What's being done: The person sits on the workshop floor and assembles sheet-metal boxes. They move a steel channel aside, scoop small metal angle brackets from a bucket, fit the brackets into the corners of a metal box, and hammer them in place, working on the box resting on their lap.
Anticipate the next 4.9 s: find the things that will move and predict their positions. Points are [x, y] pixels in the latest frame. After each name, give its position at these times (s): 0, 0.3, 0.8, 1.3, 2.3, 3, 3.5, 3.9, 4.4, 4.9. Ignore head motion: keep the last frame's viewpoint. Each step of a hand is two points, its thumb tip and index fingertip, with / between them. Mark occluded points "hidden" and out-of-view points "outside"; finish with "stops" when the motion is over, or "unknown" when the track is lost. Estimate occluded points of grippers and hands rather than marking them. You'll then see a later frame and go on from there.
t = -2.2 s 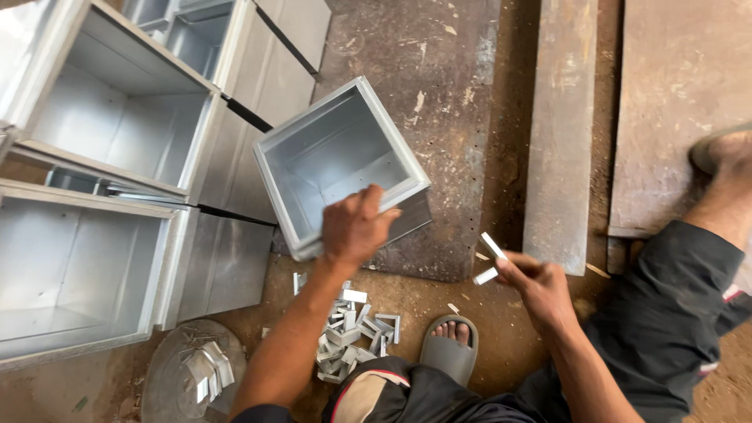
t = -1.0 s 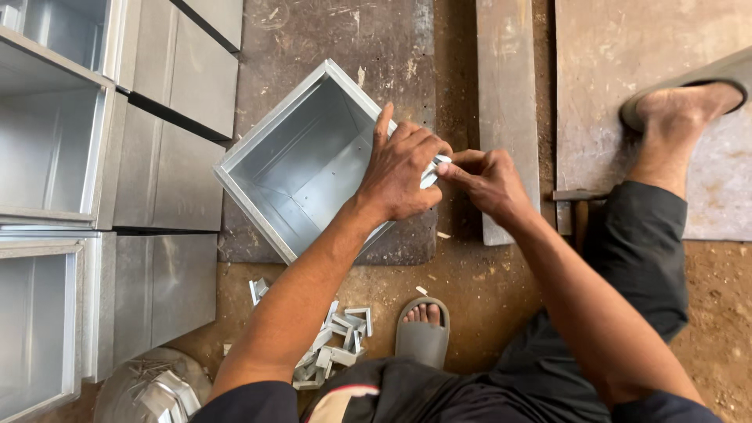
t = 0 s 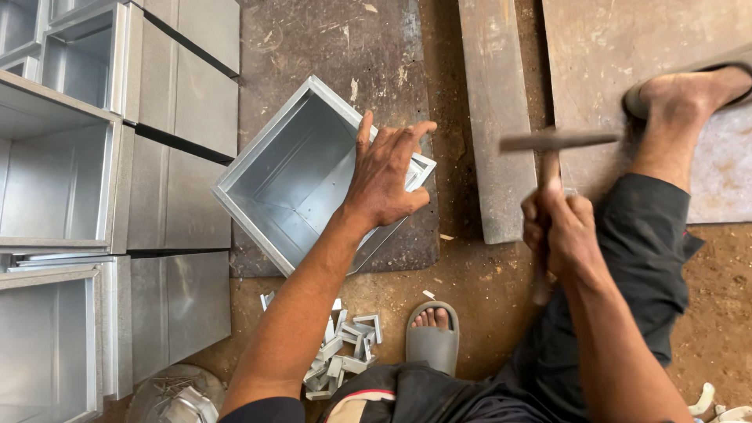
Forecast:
open sheet-metal box: [317, 179] [315, 180] [312, 179] [308, 181] [306, 186] [308, 190] [364, 230] [415, 131] [456, 106] [468, 109]
wooden-handled hammer: [550, 182] [508, 182] [470, 206] [460, 210] [457, 199] [607, 214] [617, 229] stops
small metal angle bracket: [422, 170] [421, 174] [414, 174] [409, 172] [410, 167] [390, 163] [464, 217] hidden hidden hidden
left hand: [418, 190]/[431, 123] [415, 194]/[428, 119] [412, 191]/[427, 119] [412, 186]/[425, 128] [409, 179]/[419, 137] [335, 110]/[319, 90] [331, 171]/[314, 150] [444, 153]/[484, 113] [597, 157]/[609, 87] [627, 115]/[603, 108]
right hand: [538, 187]/[526, 219] [511, 178]/[505, 217] [495, 198]/[477, 234] [472, 210]/[458, 239] [469, 192]/[454, 227] [575, 209]/[603, 201] [448, 225]/[468, 222] [523, 225]/[525, 210] [538, 196]/[544, 176] [601, 252]/[606, 270]

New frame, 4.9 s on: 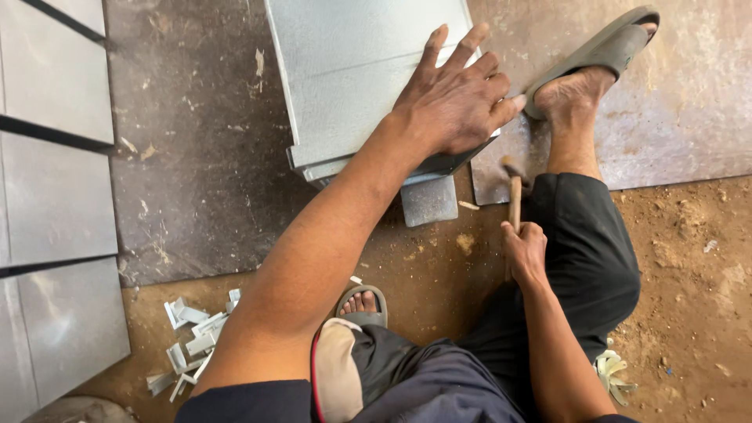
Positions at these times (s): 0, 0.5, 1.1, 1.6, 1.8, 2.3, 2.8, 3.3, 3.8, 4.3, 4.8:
open sheet-metal box: [376, 88] [381, 106] [378, 99] [378, 97] [380, 108] [380, 111] [378, 116] [377, 120] [375, 119] [377, 81] [377, 66]
wooden-handled hammer: [515, 206] [456, 205] [446, 195] [441, 193] [441, 197] [450, 193] [450, 197] [451, 200] [450, 199] [431, 286] [431, 286]
left hand: [520, 100]/[500, 91] [523, 95]/[503, 94] [524, 93]/[509, 91] [518, 96]/[507, 93] [524, 88]/[506, 90] [520, 90]/[504, 91] [521, 93]/[505, 89] [521, 93]/[508, 84] [521, 91]/[510, 77] [523, 95]/[511, 50] [368, 186]/[307, 141]
right hand: [502, 225]/[506, 240] [467, 229]/[465, 256] [458, 216]/[461, 241] [456, 216]/[462, 238] [458, 212]/[461, 235] [460, 217]/[461, 235] [456, 218]/[461, 240] [457, 216]/[461, 239] [455, 216]/[461, 239] [438, 272]/[460, 270] [463, 150]/[466, 147]

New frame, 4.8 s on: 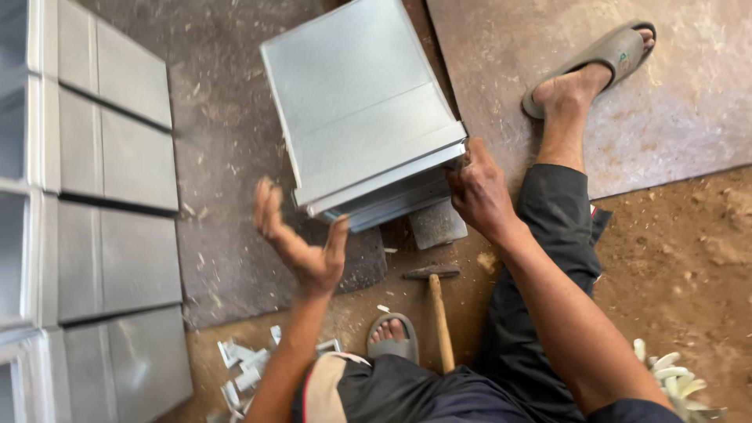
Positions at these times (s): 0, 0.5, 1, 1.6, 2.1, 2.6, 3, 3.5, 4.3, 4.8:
open sheet-metal box: [364, 118] [395, 123] [471, 123] [469, 132] [472, 130] [468, 117] [471, 124] [473, 131] stops
wooden-handled hammer: [438, 305] [438, 305] [438, 305] [398, 282] [389, 269] [393, 275] [450, 235] [430, 216] stops
left hand: [360, 217]/[304, 186] [380, 182]/[366, 150] [459, 172]/[498, 99] [455, 171]/[491, 99] [448, 165]/[497, 100] [452, 169]/[503, 96] [480, 122]/[495, 95] stops
right hand: [454, 174]/[456, 171] [479, 168]/[475, 163] [447, 280]/[466, 289] [410, 307]/[433, 325] [391, 277]/[404, 280] [406, 298]/[426, 311] [473, 254]/[482, 278] [456, 235]/[472, 258] [454, 238]/[465, 260] [454, 239]/[466, 261]

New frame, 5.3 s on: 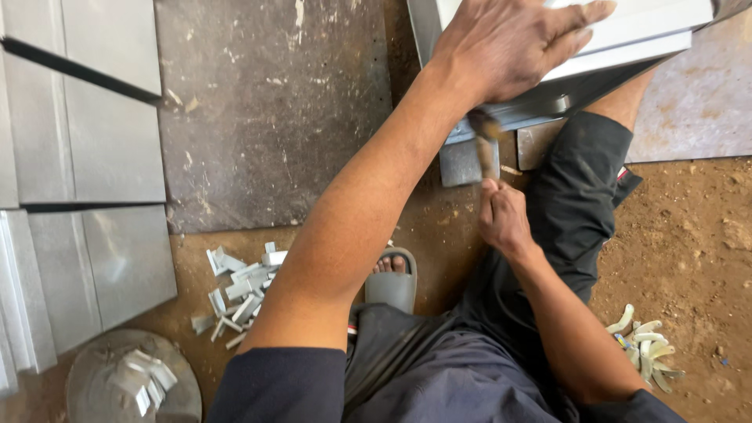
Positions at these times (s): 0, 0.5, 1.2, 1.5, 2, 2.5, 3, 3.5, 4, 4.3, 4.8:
open sheet-metal box: [552, 59] [553, 55] [544, 39] [535, 1] outside [284, 75] [264, 118] stops
wooden-handled hammer: [486, 155] [491, 157] [512, 165] [488, 258] [483, 262] [474, 251] [450, 251] [455, 236] stops
small metal angle bracket: hidden hidden hidden hidden hidden hidden hidden hidden [358, 231] [401, 227] [394, 228]
left hand: [582, 31]/[601, 2] [584, 30]/[604, 1] [572, 72]/outside [514, 86]/outside [429, 35]/outside [164, 46]/[161, 13] [204, 212]/[197, 210] [271, 260]/[266, 253] [360, 243]/[349, 235] [392, 242]/[397, 230] [388, 219]/[390, 209]
right hand: [487, 179]/[493, 202] [491, 178]/[494, 203] [497, 191]/[499, 227] [454, 266]/[466, 278] [443, 260]/[454, 264] [438, 263]/[452, 259] [450, 262]/[463, 244] [448, 252]/[457, 231] [399, 246]/[392, 235] [420, 220]/[406, 223] [408, 243]/[406, 222]

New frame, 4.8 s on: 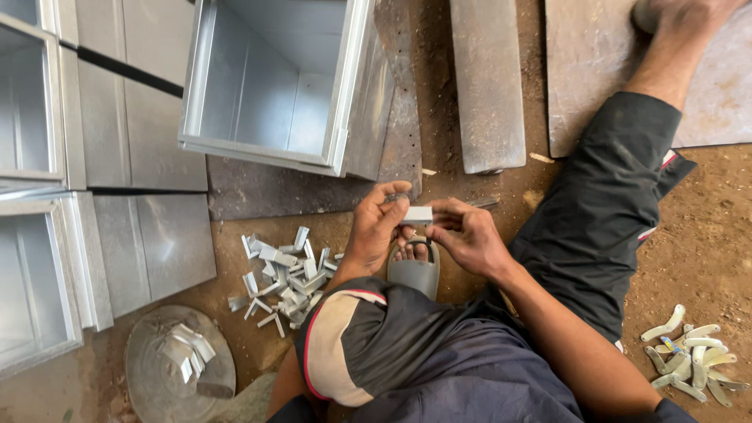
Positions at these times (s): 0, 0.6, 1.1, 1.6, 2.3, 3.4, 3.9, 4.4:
open sheet-metal box: [288, 82] [288, 82] [288, 82] [282, 75] [299, 110] [297, 111] [302, 116] [302, 120]
wooden-handled hammer: [482, 204] [482, 204] [482, 204] [482, 204] [482, 204] [478, 237] [481, 137] [479, 140]
small metal angle bracket: [415, 214] [421, 223] [426, 208] [446, 158] [414, 114] [413, 104] stops
left hand: [408, 204]/[411, 195] [414, 208]/[414, 207] [424, 232]/[427, 216] [359, 132]/[330, 52] [417, 146]/[437, 71] [411, 132]/[438, 38] [415, 125]/[432, 24] [413, 120]/[435, 36]
right hand: [430, 229]/[428, 209] [435, 218]/[424, 219] [443, 209]/[433, 212] [456, 156]/[449, 149] [425, 116]/[427, 97] [464, 264]/[482, 263] [495, 158]/[473, 189] [496, 149]/[477, 187]

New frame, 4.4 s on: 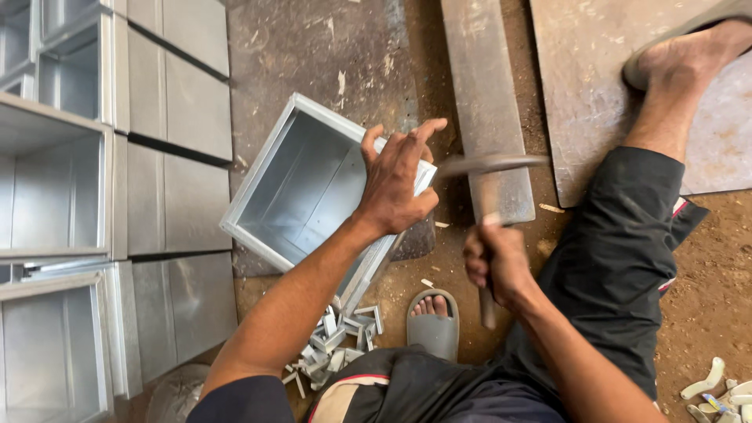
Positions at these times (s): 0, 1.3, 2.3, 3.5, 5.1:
open sheet-metal box: [323, 197] [354, 204] [405, 183] [431, 123] [445, 129]
wooden-handled hammer: [488, 202] [486, 286] [486, 286] [486, 286] [533, 189]
left hand: [423, 188]/[439, 120] [467, 190]/[474, 128] [407, 160]/[441, 113] [552, 120]/[546, 79] [570, 107]/[566, 64]
right hand: [504, 209]/[489, 245] [465, 170]/[481, 166] [478, 253]/[490, 254] [492, 296]/[515, 296] [534, 213]/[539, 234]

